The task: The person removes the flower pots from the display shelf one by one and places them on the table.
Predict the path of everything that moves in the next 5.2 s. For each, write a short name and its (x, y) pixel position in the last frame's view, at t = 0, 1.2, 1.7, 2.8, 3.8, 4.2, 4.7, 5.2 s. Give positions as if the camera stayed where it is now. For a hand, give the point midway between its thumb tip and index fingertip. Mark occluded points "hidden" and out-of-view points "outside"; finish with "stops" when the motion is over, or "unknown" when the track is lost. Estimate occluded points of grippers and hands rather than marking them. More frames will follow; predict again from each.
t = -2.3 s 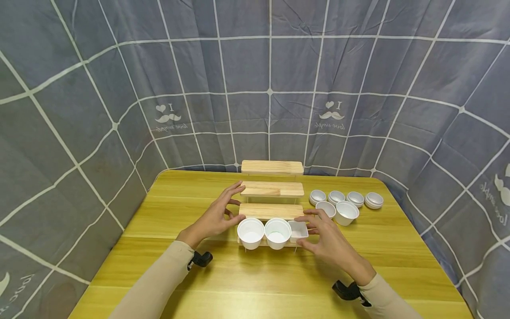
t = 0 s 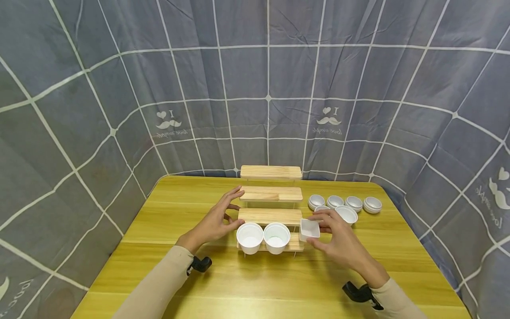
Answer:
small white square flower pot: (309, 229) (321, 224) (327, 221) (342, 216) (356, 209) (362, 209) (367, 209) (369, 212)
right hand: (306, 230) (317, 224) (323, 222) (339, 216) (355, 209) (361, 208) (366, 209) (369, 212)

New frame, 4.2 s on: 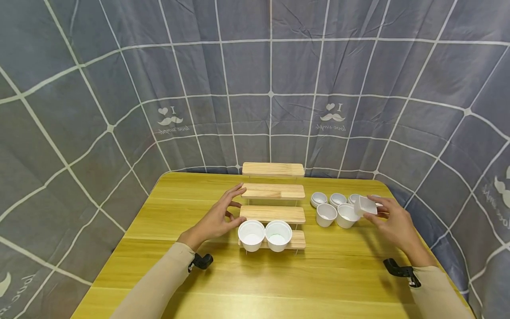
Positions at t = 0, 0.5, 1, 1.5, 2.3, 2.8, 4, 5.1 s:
right hand: (364, 207) (369, 207) (372, 210) (370, 216) (367, 217) (369, 216) (361, 206) (323, 215)

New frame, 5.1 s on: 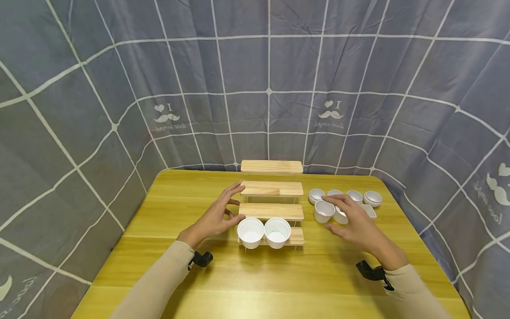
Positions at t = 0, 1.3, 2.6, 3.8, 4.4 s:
right hand: (322, 213) (276, 232) (272, 231) (276, 229) (278, 228)

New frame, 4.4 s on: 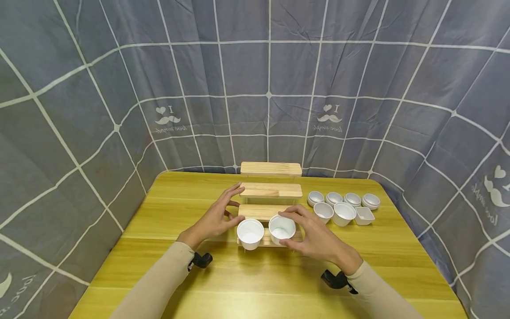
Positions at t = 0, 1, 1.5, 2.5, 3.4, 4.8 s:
white round flower pot: (282, 229) (289, 223) (300, 219) (325, 209) (346, 208) (369, 208)
right hand: (277, 228) (284, 222) (296, 218) (322, 208) (342, 207) (365, 207)

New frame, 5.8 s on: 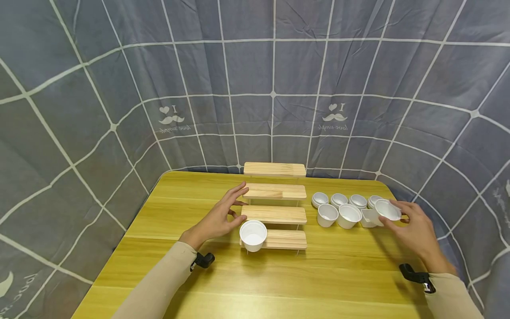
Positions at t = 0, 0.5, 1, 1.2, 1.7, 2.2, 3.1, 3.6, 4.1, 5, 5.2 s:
right hand: (384, 211) (391, 211) (395, 212) (395, 212) (393, 214) (392, 216) (392, 217) (392, 216) (391, 210) (377, 203) (373, 201)

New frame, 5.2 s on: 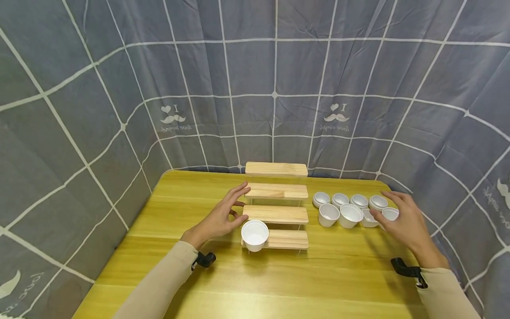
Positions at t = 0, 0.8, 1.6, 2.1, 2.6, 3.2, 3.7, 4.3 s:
right hand: (375, 202) (363, 200) (347, 202) (338, 202) (328, 204) (315, 207) (301, 211) (287, 219)

